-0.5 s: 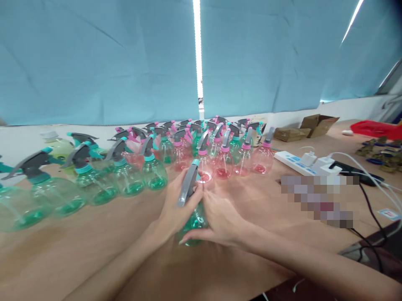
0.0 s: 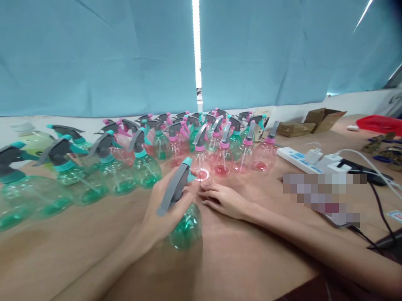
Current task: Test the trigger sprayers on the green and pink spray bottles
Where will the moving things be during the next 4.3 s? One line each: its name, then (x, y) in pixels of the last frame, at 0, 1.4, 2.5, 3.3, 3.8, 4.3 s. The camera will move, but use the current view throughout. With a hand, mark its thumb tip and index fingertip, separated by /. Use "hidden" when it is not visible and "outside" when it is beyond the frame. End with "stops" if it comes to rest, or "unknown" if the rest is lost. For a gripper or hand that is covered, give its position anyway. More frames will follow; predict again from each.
right hand: (203, 203)/(198, 199) (179, 249)/(171, 200) (205, 212)/(198, 193) (205, 209)/(197, 194) stops

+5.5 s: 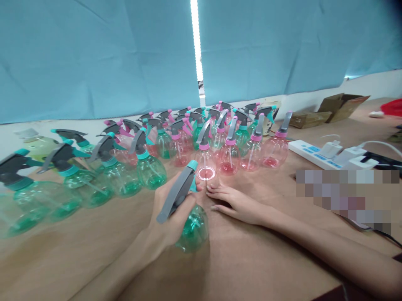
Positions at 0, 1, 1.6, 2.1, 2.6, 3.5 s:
left hand: (193, 192)/(198, 192) (197, 192)/(192, 193) (197, 190)/(192, 193) (195, 193)/(185, 199) (191, 194)/(196, 193) (194, 192)/(193, 190)

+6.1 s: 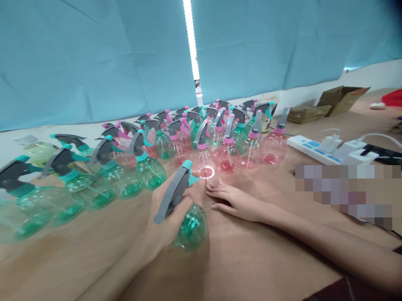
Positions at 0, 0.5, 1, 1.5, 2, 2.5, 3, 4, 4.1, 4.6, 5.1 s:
green spray bottle with grey and teal sprayer: hidden (187, 213) (187, 213) (188, 213) (188, 213) (188, 213) (190, 212) (183, 214) (182, 208) (174, 170) (172, 165)
right hand: (213, 208)/(203, 194) (213, 207)/(203, 194) (213, 207)/(202, 194) (213, 207)/(203, 194) (213, 207)/(202, 194) (213, 206)/(203, 195) (213, 211)/(205, 201) (175, 239)/(179, 191) (176, 229)/(181, 186) (173, 181)/(177, 155) (171, 176)/(177, 156)

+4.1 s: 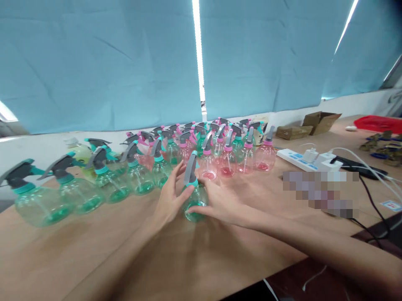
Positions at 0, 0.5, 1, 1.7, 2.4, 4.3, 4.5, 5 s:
green spray bottle with grey and teal sprayer: (194, 194) (185, 170) (183, 166) (183, 161) stops
pink spray bottle with grey and pink sprayer: (209, 163) (209, 163) (209, 163) (207, 163) (203, 196) (197, 194) stops
left hand: (193, 185)/(185, 164) (179, 200)/(182, 199) (180, 201)/(183, 198) (177, 198)/(179, 196) (212, 176)/(202, 160) (200, 178)/(206, 174) (201, 177)/(205, 170) (202, 180)/(203, 171)
right hand: (189, 211)/(192, 180) (183, 180)/(188, 158) (182, 175)/(187, 160) (201, 166)/(210, 149) (197, 208)/(203, 183) (213, 194)/(215, 194) (213, 197)/(215, 195) (215, 198)/(216, 196)

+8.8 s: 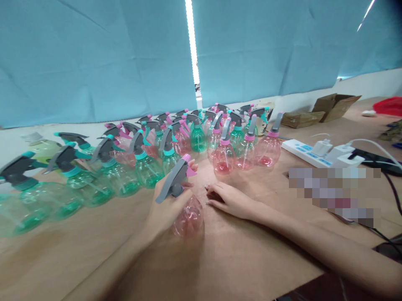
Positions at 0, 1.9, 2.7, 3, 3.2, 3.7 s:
left hand: (189, 189)/(196, 171) (187, 187)/(192, 179) (189, 188)/(195, 170) (188, 189)/(196, 176) (188, 189)/(191, 185) unknown

